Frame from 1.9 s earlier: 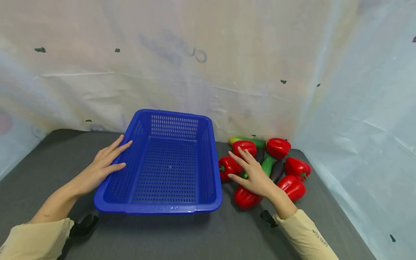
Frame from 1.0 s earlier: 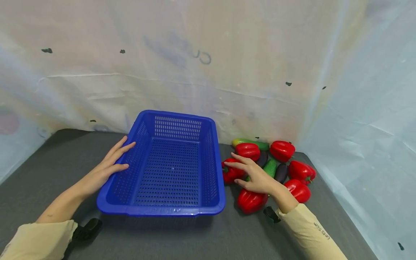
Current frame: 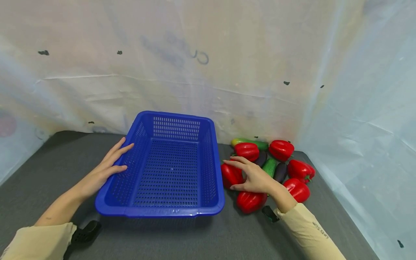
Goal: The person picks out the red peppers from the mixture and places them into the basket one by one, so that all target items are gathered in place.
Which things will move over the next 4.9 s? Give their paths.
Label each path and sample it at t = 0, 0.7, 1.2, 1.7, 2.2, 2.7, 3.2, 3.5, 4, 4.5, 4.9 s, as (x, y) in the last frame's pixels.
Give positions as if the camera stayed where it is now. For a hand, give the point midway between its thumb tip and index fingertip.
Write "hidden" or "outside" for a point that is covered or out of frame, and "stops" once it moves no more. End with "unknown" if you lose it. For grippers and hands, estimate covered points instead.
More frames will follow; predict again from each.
red bell pepper: (233, 174) (232, 167) (233, 161) (236, 155) (238, 148) (236, 140) (230, 136) (226, 134) (214, 131) (202, 128) (192, 122)
right hand: (225, 175) (227, 167) (229, 163) (233, 157) (235, 149) (232, 141) (226, 137) (221, 135) (209, 131) (197, 127) (186, 121)

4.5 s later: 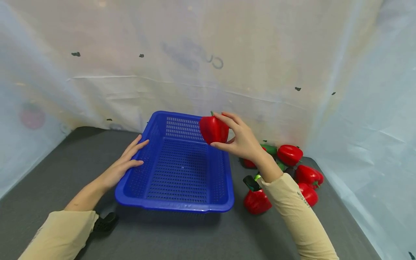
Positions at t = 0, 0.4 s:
red bell pepper: (214, 130) (204, 124)
right hand: (209, 129) (199, 123)

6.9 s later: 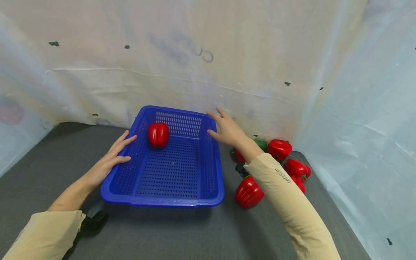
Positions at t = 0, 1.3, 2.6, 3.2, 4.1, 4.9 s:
right hand: (203, 121) (216, 129) (225, 146) (231, 152) (237, 155) (234, 156)

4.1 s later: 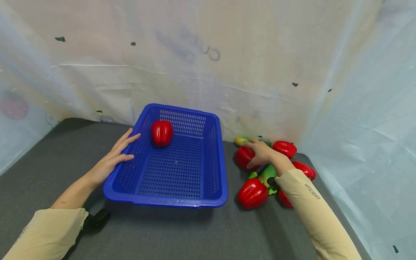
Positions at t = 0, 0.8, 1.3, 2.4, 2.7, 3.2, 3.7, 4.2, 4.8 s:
red bell pepper: (246, 157) (244, 158) (243, 148) (241, 135) (238, 131) (232, 126) (226, 121) (221, 118) (215, 116)
right hand: (241, 156) (238, 156) (237, 147) (236, 133) (233, 130) (226, 124) (220, 119) (215, 116) (209, 115)

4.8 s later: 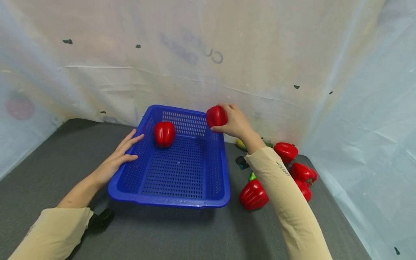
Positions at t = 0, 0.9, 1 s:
red bell pepper: (217, 118) (206, 122) (205, 123)
right hand: (211, 116) (200, 119) (198, 120)

